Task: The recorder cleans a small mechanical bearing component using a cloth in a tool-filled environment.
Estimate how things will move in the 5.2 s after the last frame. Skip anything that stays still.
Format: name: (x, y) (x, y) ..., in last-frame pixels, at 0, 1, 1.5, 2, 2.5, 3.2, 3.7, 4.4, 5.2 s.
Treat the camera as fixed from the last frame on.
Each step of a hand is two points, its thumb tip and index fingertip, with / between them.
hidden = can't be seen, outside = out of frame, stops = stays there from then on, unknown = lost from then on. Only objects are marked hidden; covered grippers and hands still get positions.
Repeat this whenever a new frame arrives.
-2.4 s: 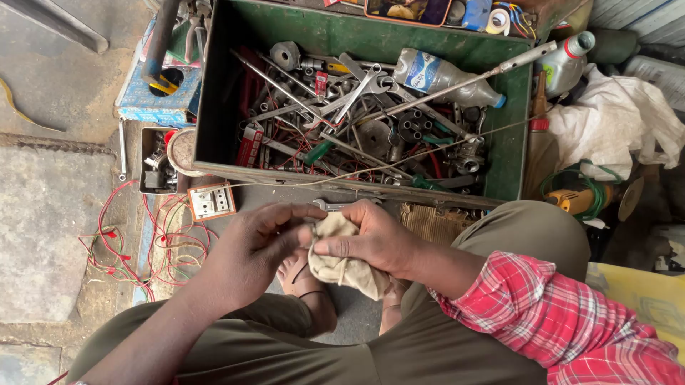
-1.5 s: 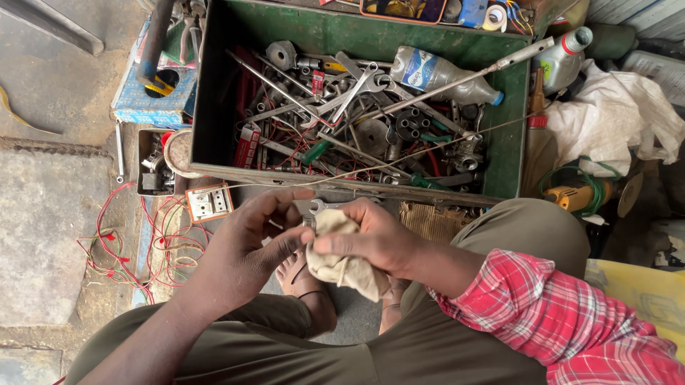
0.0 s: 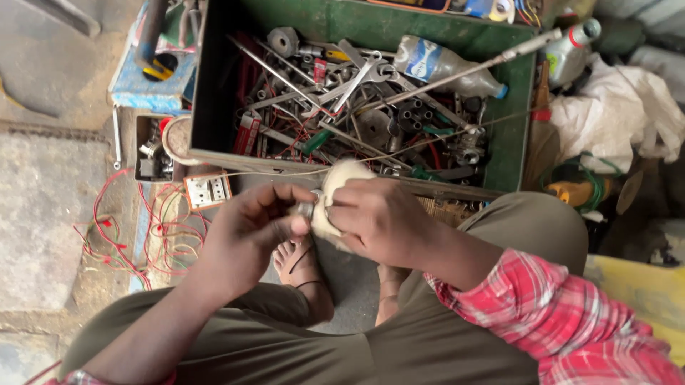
beige cloth rag: (338, 195) (338, 200) (316, 200) (312, 223) (310, 223) (336, 193) (308, 264) (318, 223) (316, 218)
small metal needle bearing: (305, 211) (302, 204) (303, 210) (304, 210) (310, 204) (310, 215) (320, 221) (305, 217) (305, 209)
left hand: (304, 223)/(311, 204) (299, 219)/(300, 192) (298, 212)/(307, 206) (289, 224)/(304, 192) (301, 228)/(304, 180) (302, 217)/(312, 221) (290, 239)/(317, 227) (289, 235)/(306, 201) (289, 215)/(296, 187)
right hand: (340, 229)/(337, 221) (356, 181)/(341, 195) (321, 264)/(317, 247) (335, 294)/(342, 281) (357, 251)/(345, 257) (320, 274)/(317, 248) (368, 241)/(349, 264) (346, 278)/(336, 277) (340, 275)/(332, 272)

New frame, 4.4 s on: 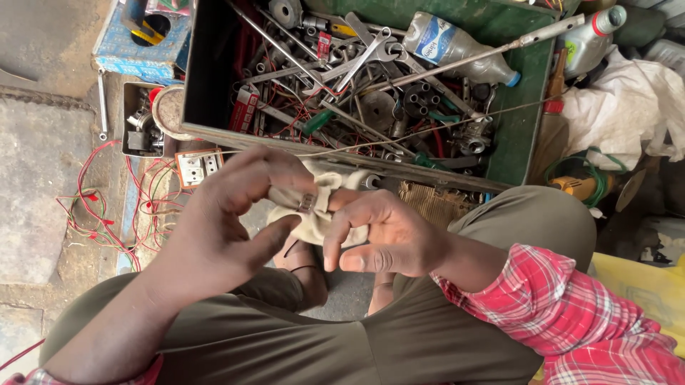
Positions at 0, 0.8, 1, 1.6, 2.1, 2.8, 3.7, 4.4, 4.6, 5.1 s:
beige cloth rag: (321, 209) (320, 203) (317, 206) (323, 207) (325, 226) (322, 181) (317, 241) (347, 221) (347, 227) (334, 208)
small metal needle bearing: (307, 201) (308, 192) (305, 194) (304, 207) (322, 210) (298, 220) (313, 213) (334, 206) (330, 209) (307, 201)
left hand: (291, 220)/(310, 184) (290, 198)/(297, 168) (295, 204)/(302, 180) (303, 224)/(313, 199) (305, 233)/(319, 193) (289, 237)/(306, 217) (301, 229)/(314, 199) (340, 244)/(335, 196) (333, 232)/(326, 200) (308, 206)/(306, 190)
right hand: (350, 268)/(338, 265) (345, 265)/(335, 261) (346, 268)/(334, 266) (346, 266)/(334, 264) (392, 233)/(357, 260) (323, 272)/(324, 258) (336, 262)/(332, 233) (342, 190)/(348, 181) (337, 191)/(342, 182) (350, 185)/(338, 172)

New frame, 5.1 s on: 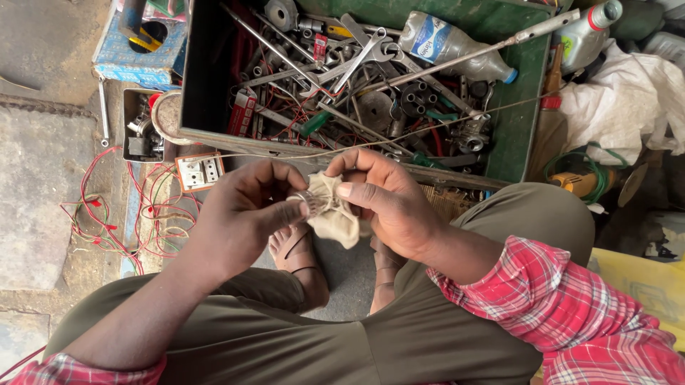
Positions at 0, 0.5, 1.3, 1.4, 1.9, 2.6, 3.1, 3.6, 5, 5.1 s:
beige cloth rag: (331, 210) (324, 186) (322, 208) (312, 202) (358, 256) (369, 172) (341, 216) (316, 217) (301, 230) (305, 229)
small metal needle bearing: (305, 203) (297, 196) (333, 212) (336, 215) (327, 221) (313, 231) (329, 221) (334, 214) (337, 204) (341, 204)
left hand: (305, 208)/(304, 193) (290, 190)/(303, 180) (291, 216)/(299, 199) (285, 215)/(291, 198) (323, 239)/(335, 171) (306, 253)/(297, 221) (308, 249)/(288, 223) (287, 240)/(275, 218) (324, 220)/(311, 207) (325, 221)/(313, 202)
right hand: (347, 186)/(334, 174) (331, 201)/(320, 175) (330, 236)/(314, 203) (329, 240)/(312, 213) (325, 226)/(314, 220) (329, 237)/(321, 211) (321, 244)/(312, 197) (319, 254)/(311, 158) (332, 228)/(330, 192) (334, 227)/(334, 191)

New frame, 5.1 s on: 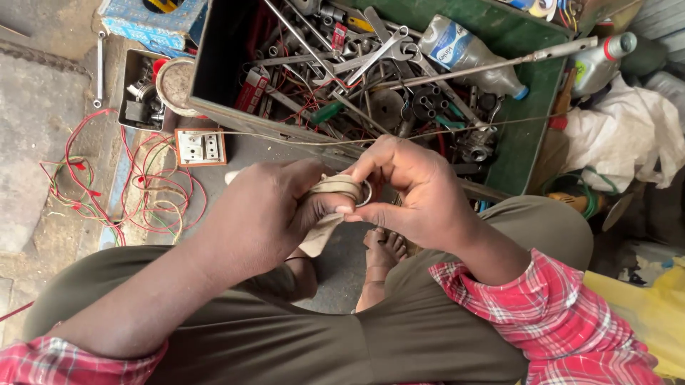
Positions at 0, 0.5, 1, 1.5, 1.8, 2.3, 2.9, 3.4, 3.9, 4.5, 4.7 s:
beige cloth rag: (323, 214) (310, 205) (318, 201) (295, 158) (291, 158) (315, 179) (346, 201) (344, 194) (318, 167) (243, 139) (218, 142)
small metal needle bearing: (363, 192) (370, 202) (376, 210) (315, 149) (307, 147) (341, 182) (318, 186) (344, 184) (319, 134) hidden hidden
left hand: (348, 208)/(332, 187) (363, 227)/(337, 223) (357, 226)/(334, 217) (305, 170)/(286, 169) (303, 169)/(281, 168) (330, 209)/(330, 162) (331, 202)/(319, 171) (350, 200)/(319, 202) (309, 150)/(280, 143) (183, 70)/(148, 62) (118, 43)/(86, 49)
right hand: (352, 215)/(357, 178) (395, 185)/(344, 126) (408, 173)/(326, 159) (352, 239)/(325, 161) (349, 249)/(326, 159) (364, 214)/(348, 152) (341, 220)/(349, 160) (325, 228)/(351, 202) (333, 216)/(362, 219) (327, 246)/(353, 252) (327, 267)/(364, 266)

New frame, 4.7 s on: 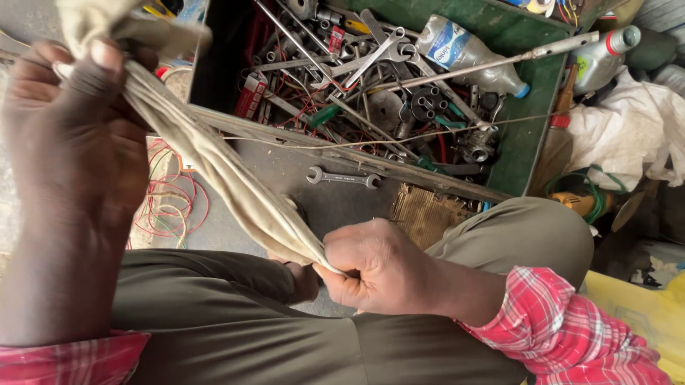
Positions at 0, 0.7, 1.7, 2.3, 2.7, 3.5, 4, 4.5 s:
beige cloth rag: (209, 150) (238, 259) (348, 188) (357, 182) (344, 184) (328, 194) (340, 187) (335, 179)
small metal needle bearing: hidden hidden (308, 148) (326, 168) (322, 181) (310, 174) (315, 175) (315, 182)
right hand: (320, 270)/(357, 269) (326, 353)/(348, 321) (373, 226)/(380, 221) (378, 185)/(381, 166) (366, 247)/(373, 229) (382, 290)/(358, 267) (476, 206)/(403, 227) (440, 229)/(382, 238)

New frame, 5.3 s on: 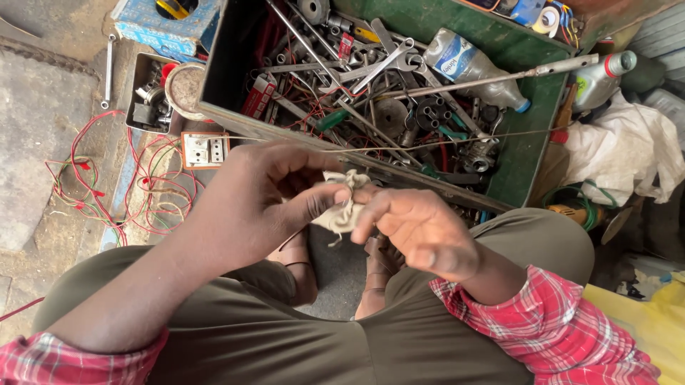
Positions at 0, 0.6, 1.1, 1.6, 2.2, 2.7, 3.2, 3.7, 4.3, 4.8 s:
beige cloth rag: (342, 205) (346, 214) (346, 195) (342, 189) (339, 190) (332, 187) (332, 195) (339, 242) (378, 181) (366, 250)
small metal needle bearing: (346, 194) (352, 194) (353, 177) (366, 185) (358, 187) (349, 184) (336, 190) (345, 186) (348, 192) (351, 197)
left hand: (342, 201)/(339, 172) (348, 220)/(363, 175) (342, 198)/(342, 161) (341, 211)/(340, 154) (346, 215)/(344, 169) (320, 205)/(353, 165) (345, 176)/(332, 185) (315, 199)/(350, 158) (338, 194)/(304, 202) (318, 205)/(358, 176)
right hand: (424, 252)/(369, 237) (441, 210)/(371, 211) (417, 221)/(351, 141) (419, 200)/(353, 157) (421, 221)/(355, 174) (390, 266)/(366, 265) (338, 218)/(334, 195) (368, 276)/(404, 263) (353, 239)/(348, 229) (394, 261)/(424, 247)

